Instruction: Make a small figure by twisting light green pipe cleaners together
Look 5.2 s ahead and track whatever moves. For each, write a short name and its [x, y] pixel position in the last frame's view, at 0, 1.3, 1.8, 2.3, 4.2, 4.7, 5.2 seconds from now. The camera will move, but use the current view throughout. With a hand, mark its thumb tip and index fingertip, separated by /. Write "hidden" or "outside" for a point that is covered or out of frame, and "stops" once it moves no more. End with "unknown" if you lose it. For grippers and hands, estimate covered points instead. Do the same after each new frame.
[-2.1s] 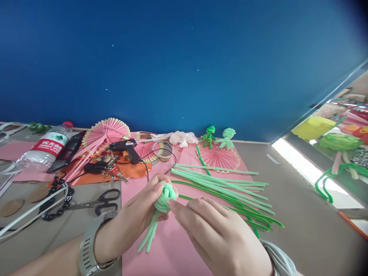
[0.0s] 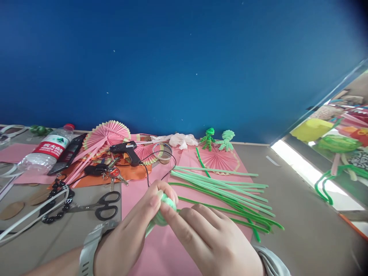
light green pipe cleaner figure with coiled head: [163, 210] [143, 222] [172, 254] [181, 245] [150, 243] [157, 243] [166, 234]
left hand: [155, 190]/[170, 207] [137, 223]/[147, 215] unknown
right hand: [182, 235]/[161, 207] [195, 221]/[180, 234] [186, 210]/[196, 216] [190, 219]/[186, 227] unknown

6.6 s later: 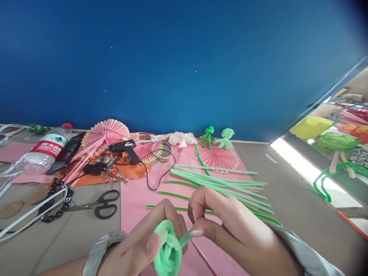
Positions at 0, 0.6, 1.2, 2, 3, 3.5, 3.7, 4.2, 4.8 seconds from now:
light green pipe cleaner figure with coiled head: [167, 249] [166, 239] [162, 233] [150, 217] [174, 228] [183, 209] [184, 209] [180, 210] [177, 214]
left hand: [162, 229]/[176, 243] [169, 206]/[171, 235] [163, 205]/[172, 232] [141, 191]/[159, 217] [180, 219]/[191, 224] [184, 210]/[196, 211] [181, 203]/[189, 217] [177, 205]/[190, 209] [173, 209]/[189, 199]
right hand: [187, 218]/[199, 223] [186, 220]/[196, 228] [189, 206]/[187, 208] [190, 198]/[193, 208] [178, 234]/[172, 212] [189, 214]/[185, 197] [189, 212]/[183, 194] [185, 216]/[181, 200] [171, 229]/[173, 208]

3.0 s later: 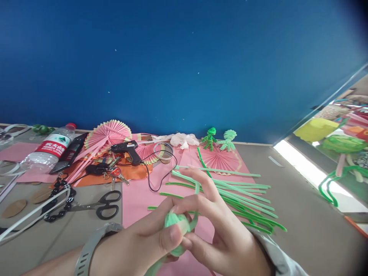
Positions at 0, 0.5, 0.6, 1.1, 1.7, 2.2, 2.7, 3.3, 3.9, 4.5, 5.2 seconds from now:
light green pipe cleaner figure with coiled head: [177, 230] [186, 211] [186, 211] [183, 212] [179, 216] [170, 217] [162, 198] [169, 204] [170, 218] [178, 222] [168, 204]
left hand: [183, 221]/[194, 226] [187, 213]/[198, 213] [183, 205]/[192, 220] [180, 207]/[192, 211] [176, 211]/[191, 201] [167, 201]/[178, 224] [156, 187]/[168, 204] [166, 194]/[177, 212] [167, 210]/[192, 209] [173, 214]/[190, 201] [160, 196]/[174, 191]
right hand: [181, 236]/[175, 214] [192, 217]/[188, 199] [192, 214]/[186, 196] [188, 218]/[184, 202] [174, 231]/[175, 210] [195, 210]/[200, 213] [184, 225]/[190, 229] [179, 263]/[172, 262] [183, 250]/[173, 204] [181, 240]/[170, 209] [190, 212]/[184, 213]

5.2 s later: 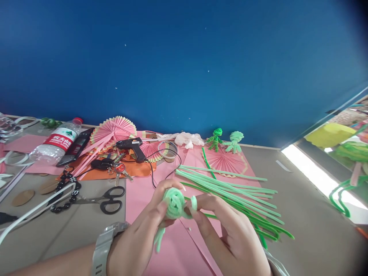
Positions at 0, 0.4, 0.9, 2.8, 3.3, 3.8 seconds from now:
light green pipe cleaner figure with coiled head: [174, 204] [174, 215] [174, 221] [174, 228] [176, 218] [171, 228]
left hand: [166, 195]/[180, 191] [163, 205]/[180, 198] [164, 209]/[178, 212] unknown
right hand: [197, 213]/[191, 213] [199, 216]/[193, 218] [196, 227]/[185, 228] [196, 229]/[197, 237] [186, 221]/[181, 230] [191, 220]/[194, 246]

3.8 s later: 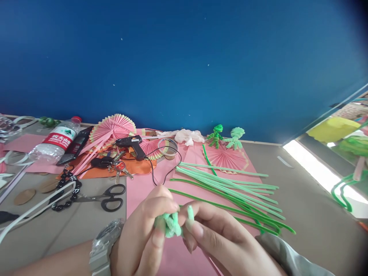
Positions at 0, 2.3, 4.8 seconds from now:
light green pipe cleaner figure with coiled head: [171, 225] [173, 238] [191, 253]
right hand: [191, 217]/[195, 243] [189, 231]/[192, 243] [205, 229]/[187, 236]

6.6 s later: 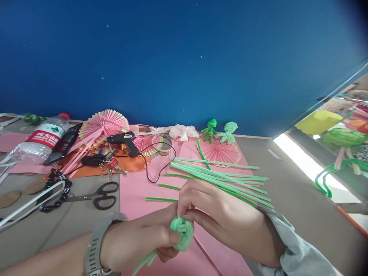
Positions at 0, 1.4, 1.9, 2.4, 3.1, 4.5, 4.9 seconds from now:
light green pipe cleaner figure with coiled head: [182, 233] [177, 213] [177, 231] [176, 231] [173, 228] [177, 216] [174, 217]
left hand: [183, 246]/[182, 234] [191, 232]/[195, 203] [197, 256]/[188, 243] [192, 262]/[188, 242] [193, 260]/[185, 235] [178, 219]/[186, 219] [167, 212]/[185, 212]
right hand: [187, 210]/[186, 220] [187, 199]/[176, 200] [190, 215]/[178, 222] [188, 213]/[179, 223] [185, 209]/[176, 212] [186, 200]/[181, 204] [179, 232]/[173, 206]

